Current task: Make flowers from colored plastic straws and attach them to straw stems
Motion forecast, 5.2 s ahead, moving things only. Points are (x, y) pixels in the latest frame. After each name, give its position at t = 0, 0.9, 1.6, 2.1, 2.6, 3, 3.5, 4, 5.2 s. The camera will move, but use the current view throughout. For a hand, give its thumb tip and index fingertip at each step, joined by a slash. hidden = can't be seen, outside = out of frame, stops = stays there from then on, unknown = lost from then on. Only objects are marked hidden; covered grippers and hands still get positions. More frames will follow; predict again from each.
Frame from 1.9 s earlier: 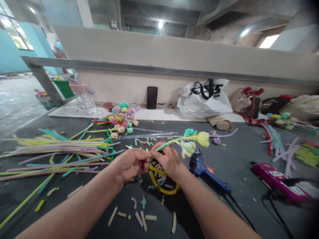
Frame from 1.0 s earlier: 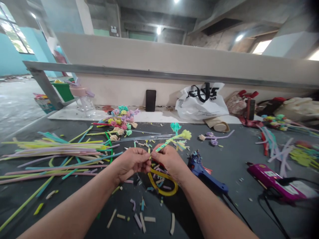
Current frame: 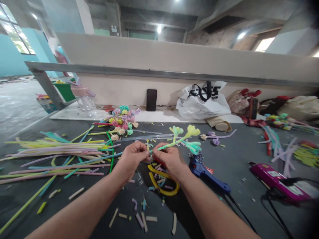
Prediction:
yellow and green straw flower sprig with twisted stem: (177, 143) (183, 148) (179, 143) (178, 142) (174, 143) (161, 141) (152, 137) (114, 131) (106, 133)
scissors with red and yellow handles: (156, 172) (156, 172) (156, 172) (156, 172) (156, 172) (156, 172) (156, 172) (154, 164) (153, 153)
left hand: (151, 152)/(148, 153) (152, 153)/(151, 155) (153, 152)/(151, 153) (151, 154)/(153, 156) (152, 154)/(154, 158) (157, 160)/(155, 162) (156, 155)/(153, 157) (138, 137)/(137, 140) (131, 133)/(130, 135)
right hand: (153, 151)/(155, 153) (156, 152)/(157, 154) (152, 151)/(154, 152) (152, 152)/(154, 153) (153, 155)/(155, 154) (154, 154)/(154, 154) (156, 146)/(151, 147) (164, 179)/(154, 158) (157, 154)/(155, 151)

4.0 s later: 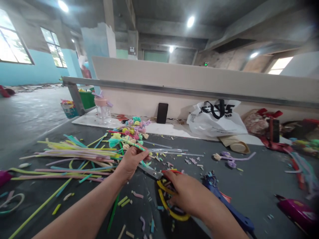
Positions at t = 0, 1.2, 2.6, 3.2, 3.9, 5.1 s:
yellow and green straw flower sprig with twisted stem: (129, 142) (121, 143) (118, 144) (118, 143) (121, 142) (127, 139)
scissors with red and yellow handles: (163, 181) (165, 170) (173, 159) (171, 160) (171, 161) (169, 166)
left hand: (150, 151)/(149, 153) (143, 145)/(141, 148) (147, 147)/(146, 147) (146, 148)/(146, 151) (148, 150)/(149, 152) (149, 152)/(147, 153)
right hand: (174, 200)/(164, 175) (169, 171)/(165, 168) (177, 172)/(167, 151) (175, 173)/(166, 152) (175, 174)/(165, 153) (163, 175)/(162, 160)

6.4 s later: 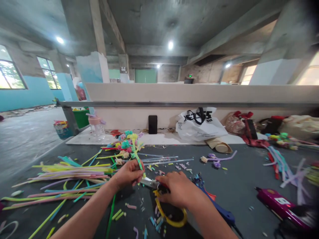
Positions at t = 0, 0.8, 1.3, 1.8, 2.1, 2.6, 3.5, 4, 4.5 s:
yellow and green straw flower sprig with twisted stem: (136, 153) (161, 158) (158, 164) (154, 164) (157, 162) (155, 163) (154, 163) (157, 164) (147, 160)
left hand: (146, 172)/(143, 171) (155, 158)/(151, 158) (154, 162)/(154, 160) (152, 160)/(151, 159) (158, 165)/(158, 163) (157, 165)/(157, 167) (156, 163)/(154, 164) (157, 163)/(158, 162) (149, 157)/(147, 158)
right hand: (162, 195)/(156, 179) (157, 153)/(158, 154) (152, 162)/(154, 162) (154, 162)/(154, 161) (156, 161)/(157, 160) (157, 160)/(156, 157) (158, 160)/(159, 157) (161, 158)/(160, 157) (152, 164)/(153, 161)

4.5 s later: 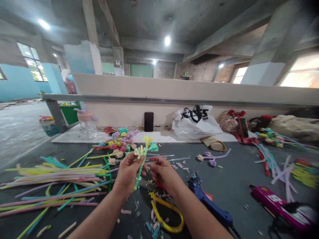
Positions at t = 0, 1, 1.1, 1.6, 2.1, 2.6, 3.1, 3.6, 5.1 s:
yellow and green straw flower sprig with twisted stem: (143, 160) (121, 174) (119, 174) (118, 173) (120, 176) (129, 181) (128, 180) (128, 181) (133, 181)
scissors with red and yellow handles: (157, 196) (154, 195) (154, 192) (169, 175) (150, 185) (152, 185) (151, 184) (151, 184) (149, 184)
left hand: (146, 157)/(143, 158) (122, 167)/(124, 167) (121, 166)/(122, 167) (122, 164)/(122, 166) (126, 166)/(125, 168) (134, 173)/(134, 173) (133, 172)/(134, 172) (134, 172)/(134, 174) (134, 170)/(133, 165)
right hand: (149, 164)/(149, 161) (168, 203)/(156, 182) (164, 204)/(155, 183) (166, 200)/(164, 189) (149, 188)/(146, 171) (154, 197)/(147, 173) (154, 196)/(147, 173) (154, 195)/(147, 175) (153, 198)/(144, 175)

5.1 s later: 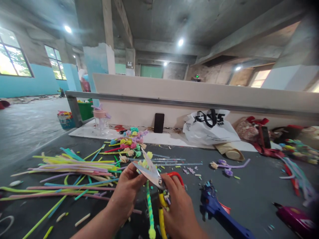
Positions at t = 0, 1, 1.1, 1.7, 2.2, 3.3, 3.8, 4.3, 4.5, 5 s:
yellow and green straw flower sprig with twisted stem: (148, 183) (149, 184) (150, 184) (150, 181) (147, 181) (144, 175) (143, 176) (143, 176) (142, 176) (143, 178)
scissors with red and yellow handles: (162, 188) (163, 187) (163, 187) (173, 186) (171, 187) (163, 186) (163, 187) (163, 188) (162, 188) (166, 190)
left hand: (150, 172)/(148, 166) (154, 175)/(149, 168) (154, 174)/(150, 167) (150, 172)/(151, 171) (150, 172)/(150, 170) (148, 172)/(146, 176) (146, 172)/(145, 174) (142, 172)/(143, 171) (142, 171)/(142, 172) (147, 169)/(144, 169)
right hand: (166, 202)/(157, 178) (166, 201)/(157, 178) (166, 200)/(157, 178) (168, 184)/(165, 170) (168, 188)/(164, 174) (167, 206)/(159, 176) (166, 206)/(158, 179) (165, 203)/(158, 179) (165, 203)/(158, 179) (164, 196)/(159, 179)

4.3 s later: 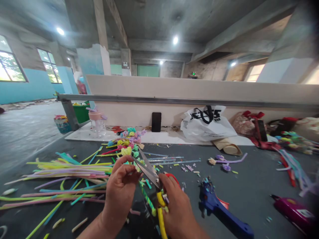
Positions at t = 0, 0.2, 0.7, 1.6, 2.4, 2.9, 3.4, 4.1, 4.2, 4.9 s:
yellow and green straw flower sprig with twisted stem: (139, 176) (138, 176) (139, 178) (149, 215) (152, 194) (146, 170) (170, 156) (157, 183) stops
scissors with red and yellow handles: (160, 187) (160, 187) (163, 189) (173, 190) (178, 177) (170, 181) stops
left hand: (138, 172)/(139, 171) (138, 171)/(138, 172) (142, 169)/(140, 169) (156, 203)/(158, 209) (157, 185)/(153, 187) (146, 161)/(146, 165) (166, 145)/(166, 154) (154, 172)/(155, 182) (154, 173)/(154, 184) (155, 176)/(155, 186)
right hand: (163, 202)/(155, 178) (163, 202)/(155, 179) (161, 195)/(156, 178) (163, 205)/(156, 181) (167, 178)/(164, 167) (168, 183)/(162, 168) unknown

